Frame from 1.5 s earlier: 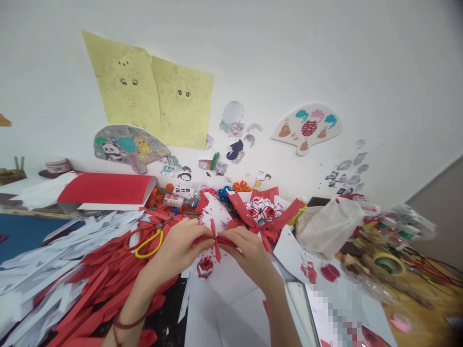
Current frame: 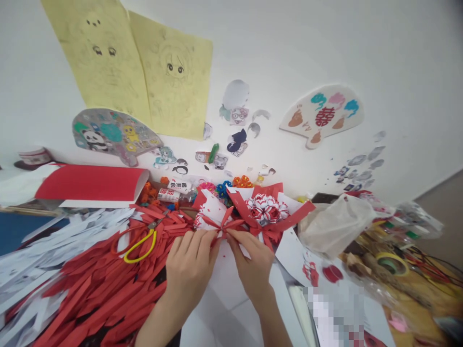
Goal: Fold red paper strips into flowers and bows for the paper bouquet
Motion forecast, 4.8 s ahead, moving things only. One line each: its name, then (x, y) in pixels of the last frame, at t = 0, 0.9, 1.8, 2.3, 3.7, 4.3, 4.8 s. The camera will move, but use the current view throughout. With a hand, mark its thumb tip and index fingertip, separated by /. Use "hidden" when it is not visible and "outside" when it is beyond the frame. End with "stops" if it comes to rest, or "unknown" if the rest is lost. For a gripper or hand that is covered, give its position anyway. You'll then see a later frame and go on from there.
red folded paper flower: (221, 229) (220, 230) (219, 222) (217, 225) (214, 244) (217, 258) (219, 256)
left hand: (217, 239)/(215, 236) (215, 244)/(216, 240) (210, 248)/(224, 227) (208, 237)/(211, 224) (210, 248)/(212, 250) (212, 264)/(214, 265) (213, 260)/(215, 261)
right hand: (233, 237)/(227, 231) (229, 245)/(220, 237) (227, 238)/(221, 225) (226, 233)/(220, 223) (220, 248)/(214, 243) (225, 262)/(217, 264) (230, 253)/(219, 259)

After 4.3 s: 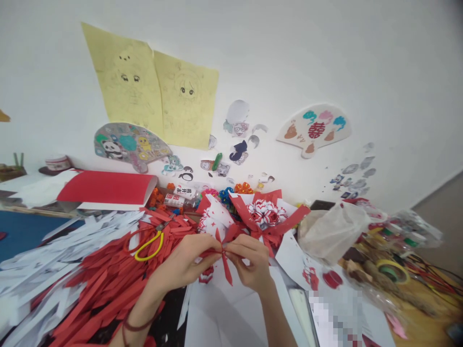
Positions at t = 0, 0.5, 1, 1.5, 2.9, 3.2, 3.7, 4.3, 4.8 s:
red folded paper flower: (223, 250) (225, 248) (228, 254) (219, 287) (237, 307) (237, 307) (238, 312) (239, 318) (237, 310)
left hand: (219, 255)/(220, 256) (220, 251)/(221, 253) (220, 261)/(225, 253) (211, 288)/(217, 276) (233, 316)/(234, 315) (231, 314)/(236, 313) (235, 323)/(238, 313) (236, 327)/(242, 319) (235, 318)/(239, 316)
right hand: (229, 253)/(223, 254) (234, 246)/(224, 251) (229, 247)/(220, 249) (227, 297)/(223, 283) (242, 324)/(239, 310) (244, 321)/(239, 313) (243, 328)/(237, 322) (246, 332)/(240, 326) (246, 327)/(238, 321)

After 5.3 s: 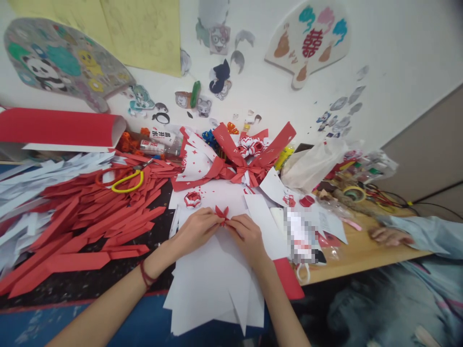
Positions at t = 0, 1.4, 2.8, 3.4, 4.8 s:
red folded paper flower: (224, 219) (221, 216) (226, 224) (229, 222) (223, 230)
left hand: (220, 223)/(226, 222) (219, 223)/(222, 224) (226, 229)/(226, 230) (223, 220)/(222, 224) (216, 222)/(232, 212)
right hand: (229, 227)/(223, 224) (228, 226)/(222, 221) (234, 229)/(228, 232) (233, 225)/(235, 223) (242, 236)/(232, 233)

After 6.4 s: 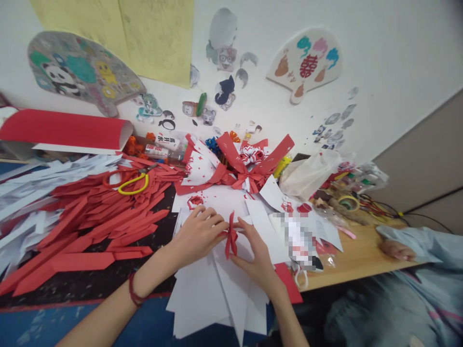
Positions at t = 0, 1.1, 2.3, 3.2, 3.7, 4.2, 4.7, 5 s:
left hand: (227, 235)/(226, 230) (230, 241)/(232, 241) (229, 244)/(232, 251) (229, 240)/(225, 247) (220, 233)/(226, 223) (224, 236)/(221, 238) stops
right hand: (233, 254)/(240, 220) (240, 242)/(236, 238) (236, 244)/(234, 244) (231, 241)/(229, 240) (226, 249)/(226, 236) (232, 246)/(226, 240) (234, 246)/(225, 242) (234, 247)/(225, 244)

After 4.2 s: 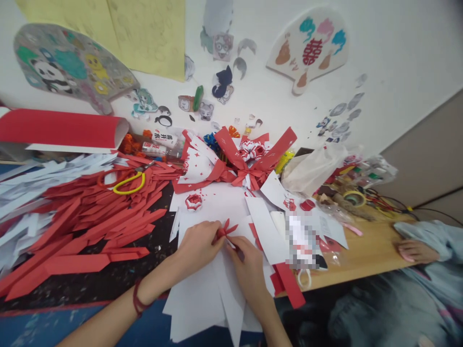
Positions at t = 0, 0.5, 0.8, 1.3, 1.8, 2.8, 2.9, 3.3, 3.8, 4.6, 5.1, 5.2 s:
left hand: (223, 236)/(220, 238) (221, 235)/(224, 238) (221, 237)/(221, 240) (226, 240)/(224, 241) (225, 250)/(229, 237) (224, 245)/(228, 239) (224, 246)/(228, 239) (223, 242)/(226, 237) (217, 234)/(223, 230) (214, 242)/(215, 245) (217, 240)/(219, 241) (219, 240)/(219, 240)
right hand: (231, 246)/(224, 240) (233, 246)/(224, 243) (233, 247)/(224, 245) (234, 246)/(225, 244) (240, 237)/(235, 234) (232, 248)/(227, 243) (233, 248)/(227, 243) (230, 247)/(225, 244) (230, 238)/(225, 239) (229, 245)/(218, 246) (232, 243)/(222, 241) (231, 242)/(222, 242)

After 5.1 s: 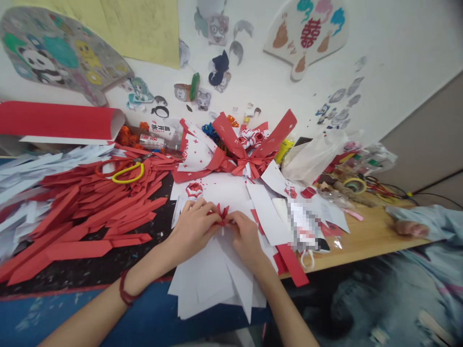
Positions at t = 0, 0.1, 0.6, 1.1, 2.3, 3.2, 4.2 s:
red folded paper flower: (223, 217) (223, 217) (221, 215) (217, 222) (214, 213) (223, 213) (222, 212)
left hand: (219, 223)/(220, 225) (221, 223)/(221, 224) (221, 220)/(221, 223) (221, 214)/(220, 221) (214, 207)/(214, 211) (220, 220)/(226, 216) (220, 220)/(225, 217)
right hand: (234, 226)/(224, 225) (233, 226)/(224, 225) (221, 228)/(228, 219) (227, 226)/(222, 227) (229, 226)/(228, 231) stops

